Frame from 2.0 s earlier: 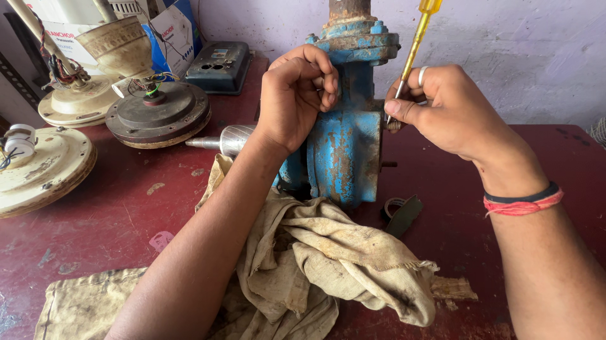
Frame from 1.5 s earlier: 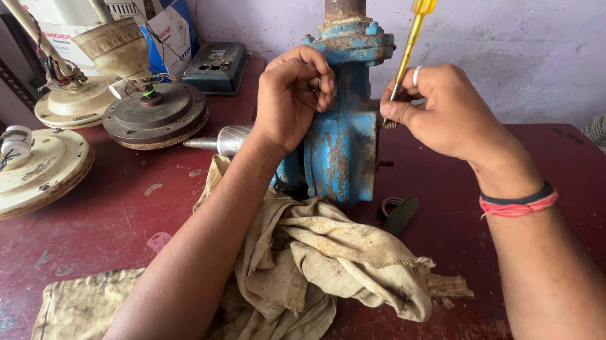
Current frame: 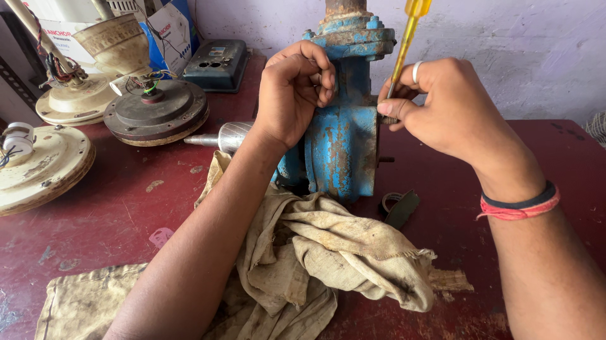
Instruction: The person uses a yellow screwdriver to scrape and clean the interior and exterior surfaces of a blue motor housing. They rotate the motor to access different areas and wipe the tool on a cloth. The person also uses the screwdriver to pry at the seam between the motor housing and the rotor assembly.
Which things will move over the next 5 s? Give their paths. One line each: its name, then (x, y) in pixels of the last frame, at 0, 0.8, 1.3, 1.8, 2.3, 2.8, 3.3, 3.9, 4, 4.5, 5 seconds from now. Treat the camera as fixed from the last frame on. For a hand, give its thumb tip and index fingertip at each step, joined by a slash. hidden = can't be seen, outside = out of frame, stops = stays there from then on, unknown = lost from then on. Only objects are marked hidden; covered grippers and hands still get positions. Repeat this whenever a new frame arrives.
yellow screwdriver: (408, 36) (440, 41) (431, 37) (435, 39) (421, 33) (415, 33) (431, 35) (426, 35) (419, 33) (417, 37) (430, 35)
left hand: (311, 64)/(321, 66) (315, 66)/(324, 65) (318, 66)/(327, 65) (310, 57)/(322, 62) (295, 61)/(305, 72) stops
right hand: (385, 104)/(381, 98) (393, 107)/(390, 105) (397, 103)/(392, 101) (398, 105)/(394, 101) (395, 105)/(390, 99) (396, 103)/(391, 99) (396, 106)/(390, 102) (396, 105)/(390, 101) (395, 102)/(392, 99) (392, 104)/(388, 99) (399, 104)/(393, 102)

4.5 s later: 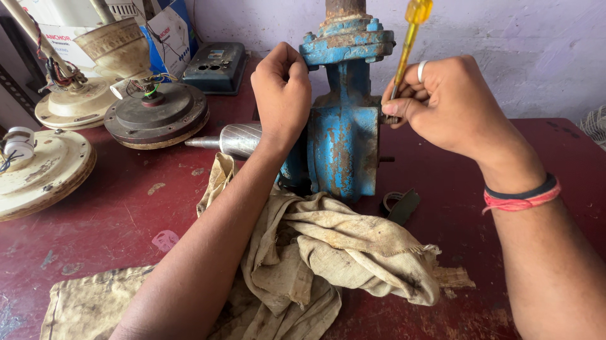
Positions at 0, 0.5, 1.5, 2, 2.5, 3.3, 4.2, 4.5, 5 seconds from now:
yellow screwdriver: (410, 37) (423, 35) (409, 42) (408, 41) (421, 36) (402, 37) (406, 41) (415, 32) (395, 36)

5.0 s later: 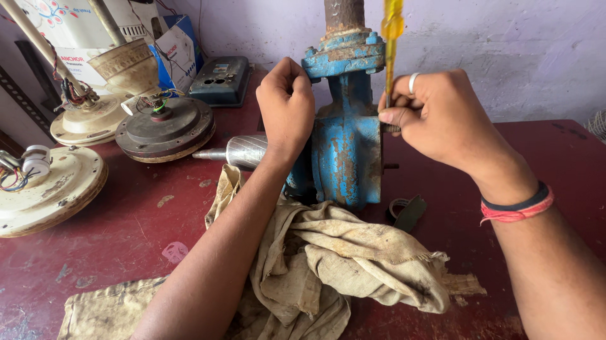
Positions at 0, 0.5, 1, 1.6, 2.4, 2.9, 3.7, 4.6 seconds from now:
yellow screwdriver: (391, 48) (395, 45) (424, 47) (414, 49) (418, 42) (425, 49) (394, 54) (486, 195)
right hand: (385, 114)/(385, 111) (384, 113)/(387, 112) (393, 108)/(390, 107) (387, 114)/(383, 111) (391, 112)/(386, 108) (389, 112)/(384, 111) (381, 109)/(381, 108) (450, 170)/(443, 170)

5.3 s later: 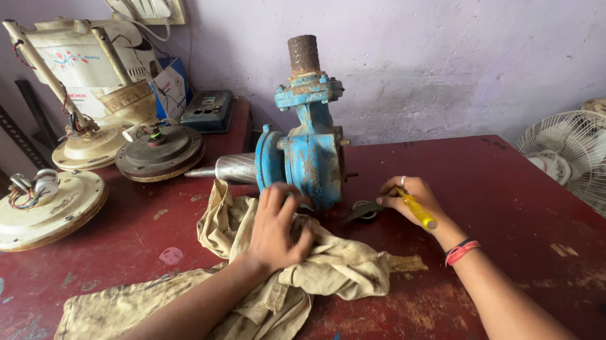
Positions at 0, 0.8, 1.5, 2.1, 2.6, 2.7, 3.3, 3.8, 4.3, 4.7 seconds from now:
yellow screwdriver: (411, 202) (443, 185) (410, 207) (432, 209) (422, 225) (424, 227) (426, 229) (415, 247) (415, 246) (381, 269)
blue pump housing with rotor: (308, 144) (308, 144) (308, 146) (298, 154) (278, 170) (279, 173) (278, 172) (287, 165) (289, 160) (280, 168)
stained beige cloth: (265, 257) (165, 276) (119, 280) stops
dark flat strip: (365, 210) (400, 190) stops
black tape roll: (365, 211) (365, 211) (387, 202) (387, 204) hidden hidden hidden (397, 203) stops
left hand: (310, 231)/(305, 201) (238, 219)/(246, 213) (343, 161)/(341, 136) (296, 206)/(313, 174) (252, 223)/(267, 198) (245, 219)/(256, 199) (243, 214)/(240, 163) (252, 204)/(247, 159) (254, 200)/(248, 160) (249, 206)/(246, 163)
right hand: (378, 201)/(380, 193) (415, 177)/(418, 175) (375, 196)/(383, 186) (383, 183)/(374, 184) (369, 203)/(362, 195) (368, 202)/(359, 195) (361, 221)/(357, 217) (351, 238)/(349, 236) (351, 236)/(351, 237) (327, 237)/(327, 232)

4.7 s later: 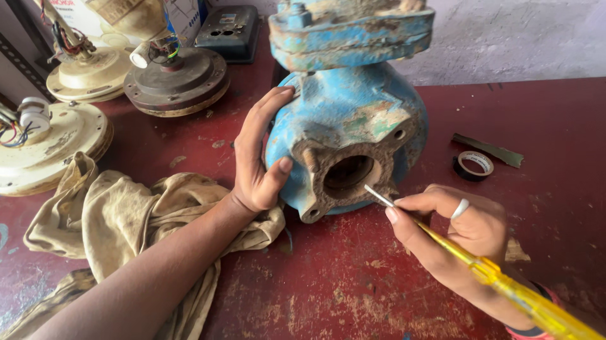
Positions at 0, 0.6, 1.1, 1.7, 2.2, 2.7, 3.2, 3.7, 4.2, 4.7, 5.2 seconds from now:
yellow screwdriver: (488, 272) (467, 257) (483, 229) (481, 231) (434, 270) (408, 278) (474, 226) (483, 192) (490, 192) (492, 200) (481, 223)
blue pump housing with rotor: (345, 106) (347, 106) (346, 105) (347, 107) (348, 105) (349, 106) (350, 103) (350, 101) (353, 102) (351, 107) (358, 114)
left hand: (290, 162)/(285, 99) (288, 167)/(286, 102) (287, 168)/(284, 99) (288, 168)/(285, 102) (288, 167)/(284, 99) (289, 165)/(285, 98) (289, 163)/(285, 97) (290, 162)/(285, 97) (292, 164)/(286, 97) (293, 164)/(286, 99) (304, 150)/(290, 94)
right hand: (396, 213)/(398, 206) (375, 202)/(384, 209) (381, 198)/(382, 208) (378, 203)/(380, 208) (368, 197)/(378, 208) (353, 208)/(364, 215) (378, 196)/(382, 209) (379, 190)/(380, 199) (383, 202)/(395, 190) (418, 200)/(416, 194) (413, 225)/(420, 216)

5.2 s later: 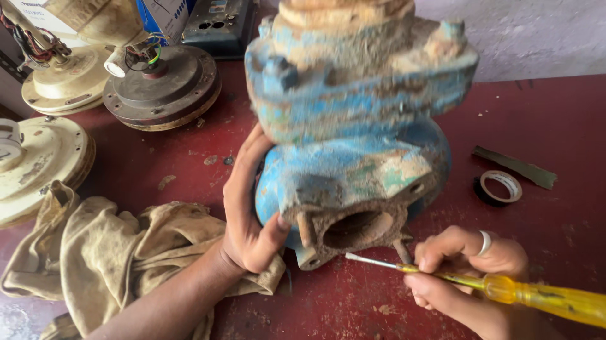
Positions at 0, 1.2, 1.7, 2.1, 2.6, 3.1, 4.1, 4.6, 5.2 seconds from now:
yellow screwdriver: (500, 288) (501, 219) (517, 261) (514, 227) (523, 236) (502, 274) (514, 262) (515, 252) (479, 323)
blue pump housing with rotor: (352, 146) (320, 152) (335, 156) (328, 155) (337, 153) (332, 156) (338, 150) stops
left hand: (283, 215)/(268, 135) (258, 238)/(242, 142) (266, 235)/(248, 144) (264, 237)/(244, 145) (267, 236)/(250, 143) (266, 237)/(248, 145) (270, 230)/(250, 140) (269, 233)/(251, 142) (272, 228)/(253, 141)
right hand: (418, 280)/(426, 271) (422, 224)/(418, 225) (438, 243)/(430, 246) (429, 228)/(420, 231) (438, 231)/(428, 238) (410, 251)/(404, 262) (427, 244)/(418, 255) (435, 230)/(432, 251) (409, 259)/(422, 275)

